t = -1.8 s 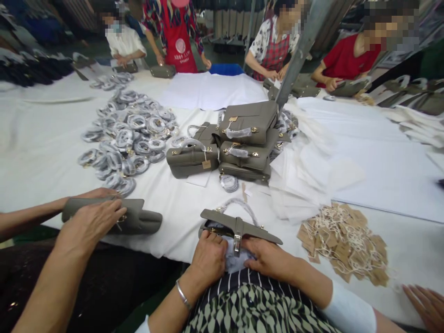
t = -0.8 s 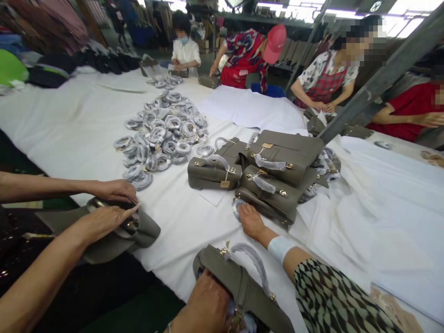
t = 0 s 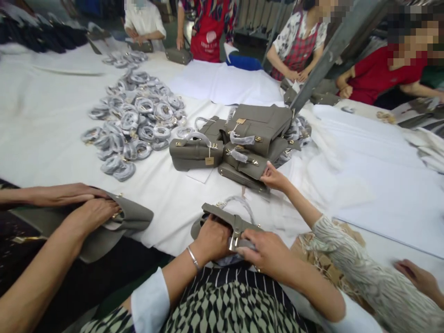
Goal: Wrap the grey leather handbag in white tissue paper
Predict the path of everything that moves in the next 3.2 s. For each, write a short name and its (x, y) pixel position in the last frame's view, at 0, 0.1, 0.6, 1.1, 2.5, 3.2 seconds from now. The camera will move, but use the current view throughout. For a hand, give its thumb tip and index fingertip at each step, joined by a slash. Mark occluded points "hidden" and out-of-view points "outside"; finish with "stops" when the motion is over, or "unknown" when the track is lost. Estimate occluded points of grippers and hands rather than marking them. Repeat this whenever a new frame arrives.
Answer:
coiled strap in plastic wrap: (246, 246) (236, 262) (236, 230) (223, 240) hidden hidden
left hand: (237, 244)/(233, 229) (232, 242)/(231, 234) (233, 264)/(225, 244) (224, 263)/(226, 245) (218, 260)/(219, 250) (232, 209)/(228, 206)
right hand: (244, 257)/(243, 251) (236, 270)/(231, 253) (245, 230)/(238, 214) (223, 249)/(218, 232) unknown

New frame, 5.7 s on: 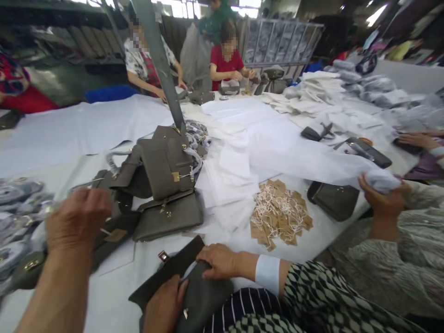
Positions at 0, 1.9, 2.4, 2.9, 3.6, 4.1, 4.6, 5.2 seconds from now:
grey leather handbag: (191, 291) (183, 311) (186, 305) (186, 303) (187, 300) (187, 303) (185, 301) (170, 283)
white tissue paper sheet: hidden hidden hidden (220, 187) (220, 187) (220, 187) (214, 190) outside
left hand: (187, 273)/(183, 275) (202, 328)/(178, 292) (201, 325)/(179, 293) unknown
right hand: (201, 286)/(195, 265) (252, 240)/(251, 236) (251, 198)/(249, 195) (235, 173)/(234, 175) (229, 202)/(227, 194) (223, 198)/(222, 192) (222, 187)/(220, 186) (188, 275)/(193, 282)

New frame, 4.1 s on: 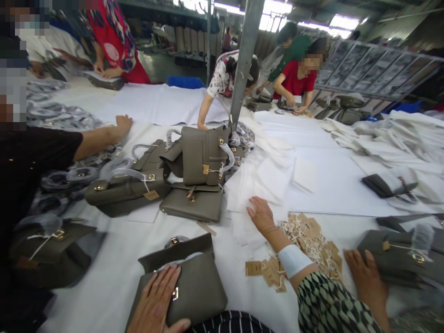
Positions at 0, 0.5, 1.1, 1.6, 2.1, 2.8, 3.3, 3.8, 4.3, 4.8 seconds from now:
grey leather handbag: (183, 287) (183, 283) (181, 255) stops
white tissue paper sheet: (244, 199) (249, 196) outside (173, 313) (180, 305) (182, 298) stops
left hand: (185, 315)/(179, 271) (187, 312)/(182, 270) outside/(146, 289) outside/(135, 315) (137, 316)/(142, 318) (145, 307)/(142, 289) (176, 306)/(172, 295) (172, 315)/(185, 291) (180, 321)/(186, 293) (183, 326)/(189, 293)
right hand: (249, 207)/(250, 200) (260, 196)/(257, 194) (202, 265)/(202, 274) (215, 263)/(216, 267) (209, 277)/(215, 265) (210, 274)/(212, 247) (211, 272)/(212, 247) (212, 273)/(213, 249) (212, 272)/(212, 252) (200, 281)/(195, 267)

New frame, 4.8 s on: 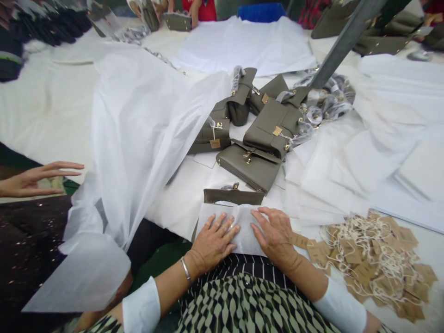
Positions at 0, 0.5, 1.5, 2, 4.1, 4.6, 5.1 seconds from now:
white tissue paper sheet: (237, 228) (233, 228) (234, 226) (233, 226) (228, 221) hidden hidden
left hand: (234, 246)/(240, 228) (225, 250)/(232, 231) (227, 225)/(228, 226) (225, 224)/(226, 224) (227, 224)/(223, 211) (181, 195)/(179, 189) (182, 196)/(178, 190)
right hand: (254, 225)/(251, 213) (236, 228)/(233, 222) (235, 227)/(233, 224) (233, 230)/(231, 221) (236, 221)/(238, 221) unknown

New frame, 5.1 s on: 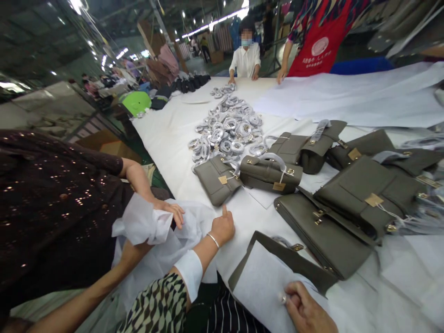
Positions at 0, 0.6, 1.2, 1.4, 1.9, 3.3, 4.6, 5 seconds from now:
grey leather handbag: hidden (290, 262) (295, 268) (294, 265) (293, 265) (292, 263) (282, 280) (283, 284)
white tissue paper sheet: hidden (271, 290) (287, 309) (284, 306) (286, 303) (285, 303) (282, 325) (282, 331)
left hand: (230, 225)/(228, 217) (253, 236)/(250, 228) (283, 306)/(285, 300) (279, 302)/(282, 293) (280, 300)/(282, 292) (284, 303)/(282, 283) (280, 301)/(282, 291) (280, 301)/(278, 290)

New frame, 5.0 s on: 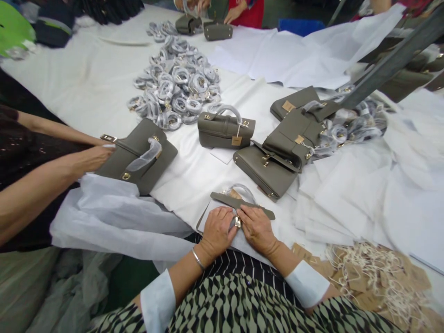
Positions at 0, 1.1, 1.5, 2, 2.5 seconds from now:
left hand: (238, 224)/(237, 218) (238, 223)/(239, 217) (239, 224)/(241, 221) (239, 219)/(238, 217) (244, 224)/(245, 222)

